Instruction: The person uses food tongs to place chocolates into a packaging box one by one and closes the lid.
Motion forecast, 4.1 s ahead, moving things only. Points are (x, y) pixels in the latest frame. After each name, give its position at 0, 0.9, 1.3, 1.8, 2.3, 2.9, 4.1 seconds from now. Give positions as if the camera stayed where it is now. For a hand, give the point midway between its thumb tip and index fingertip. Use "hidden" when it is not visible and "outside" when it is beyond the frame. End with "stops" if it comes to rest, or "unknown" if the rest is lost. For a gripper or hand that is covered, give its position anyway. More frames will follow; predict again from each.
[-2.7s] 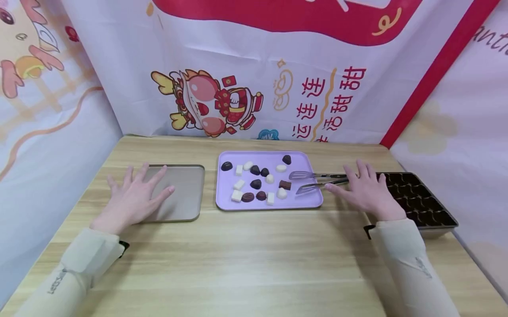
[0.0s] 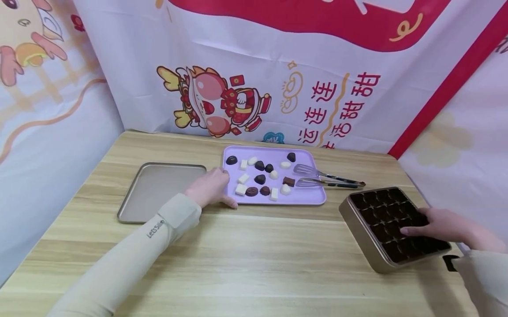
square tin box with compartments: (395, 227) (359, 235) (336, 239) (309, 243) (271, 245) (271, 250) (271, 250)
left hand: (228, 196) (228, 195) (228, 195) (234, 192) (251, 202) stops
right hand: (407, 218) (382, 225) (359, 228) (335, 232) (307, 234) (349, 189) (336, 185)

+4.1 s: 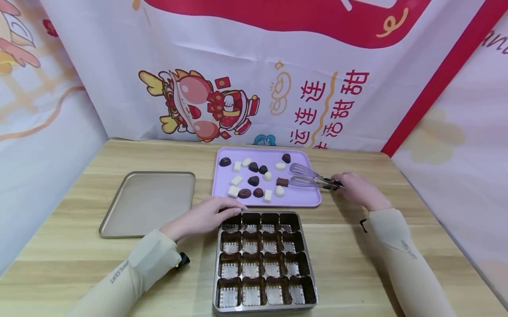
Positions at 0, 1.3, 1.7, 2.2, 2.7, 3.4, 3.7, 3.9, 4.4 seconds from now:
metal food tongs: (321, 180) (311, 180) (310, 180) (302, 178) (285, 197) (272, 215) (273, 215) (272, 214) (284, 203)
square brown chocolate: (283, 182) (281, 181) (281, 179) (271, 175) (246, 197) (232, 223) (233, 224) stops
left hand: (240, 209) (240, 209) (236, 208) (226, 212) stops
right hand: (330, 187) (314, 186) (312, 186) (307, 184) (292, 199) (277, 216) (277, 216) (276, 216) (289, 203)

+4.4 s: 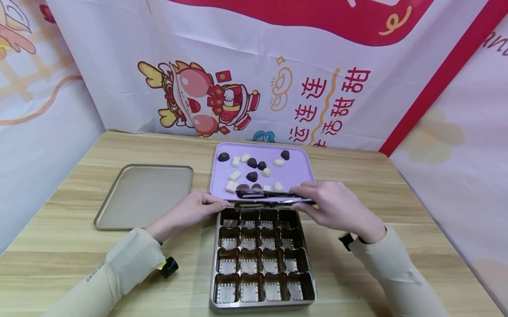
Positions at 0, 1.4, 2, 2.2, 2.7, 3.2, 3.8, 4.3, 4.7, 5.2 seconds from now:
metal food tongs: (282, 199) (291, 188) (301, 180) (302, 186) (295, 205) (290, 210) (291, 211) (294, 181) (285, 183) (281, 186)
round brown chocolate: (256, 188) (258, 187) (265, 176) (262, 186) (252, 209) (250, 217) (250, 226) stops
right hand: (286, 199) (292, 194) (305, 186) (305, 189) (301, 206) (296, 212) (294, 209) (294, 185) (283, 184) (278, 193)

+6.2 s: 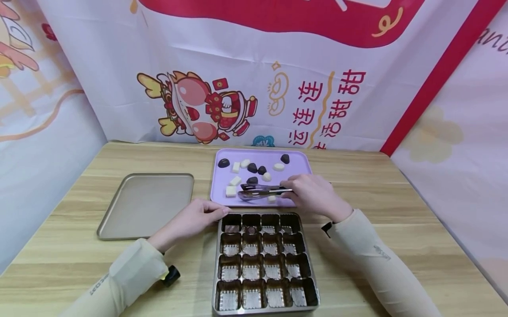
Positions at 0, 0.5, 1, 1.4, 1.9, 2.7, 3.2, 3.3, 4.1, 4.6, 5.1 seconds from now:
metal food tongs: (283, 190) (302, 181) (309, 206) (306, 208) (308, 209) (287, 176) (285, 181) (286, 181) (302, 173) (321, 188) (327, 207)
oval ridged brown chocolate: (245, 194) (264, 186) (270, 216) (270, 221) (270, 229) stops
dark heart-shaped chocolate: (252, 181) (252, 181) (252, 181) (252, 181) (252, 181) (252, 181) (252, 181) (253, 183) (266, 174) (285, 192) (289, 218)
right hand: (281, 196) (304, 185) (313, 207) (314, 212) (311, 214) (285, 178) (283, 186) (283, 184) (305, 175) (328, 190) (331, 207)

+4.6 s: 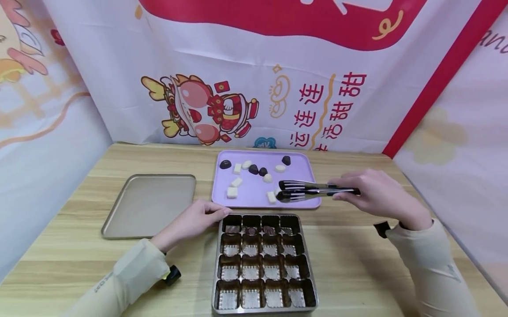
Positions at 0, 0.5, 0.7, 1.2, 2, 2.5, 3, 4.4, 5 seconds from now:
metal food tongs: (320, 190) (324, 209) (324, 210) (323, 212) (318, 179) (313, 188) (309, 191) (307, 189) (308, 185)
dark heart-shaped chocolate: (284, 194) (289, 219) (289, 222) (287, 230) stops
round white chocolate: (279, 193) (279, 193) (279, 193) (279, 193) (279, 193) (279, 193) (278, 193) (275, 189) (276, 183)
right hand: (326, 192) (329, 209) (329, 210) (327, 212) (323, 184) (315, 190) (311, 195) (310, 195) (310, 188)

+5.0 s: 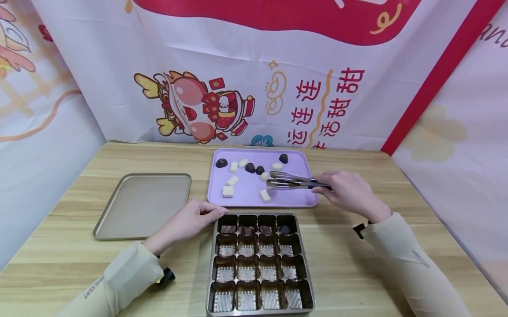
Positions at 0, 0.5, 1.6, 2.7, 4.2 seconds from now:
metal food tongs: (306, 183) (291, 193) (268, 229) (269, 228) (296, 190)
round white chocolate: (273, 181) (254, 192) (225, 241) (227, 249) (227, 249)
right hand: (307, 187) (296, 196) (272, 228) (275, 225) (297, 196)

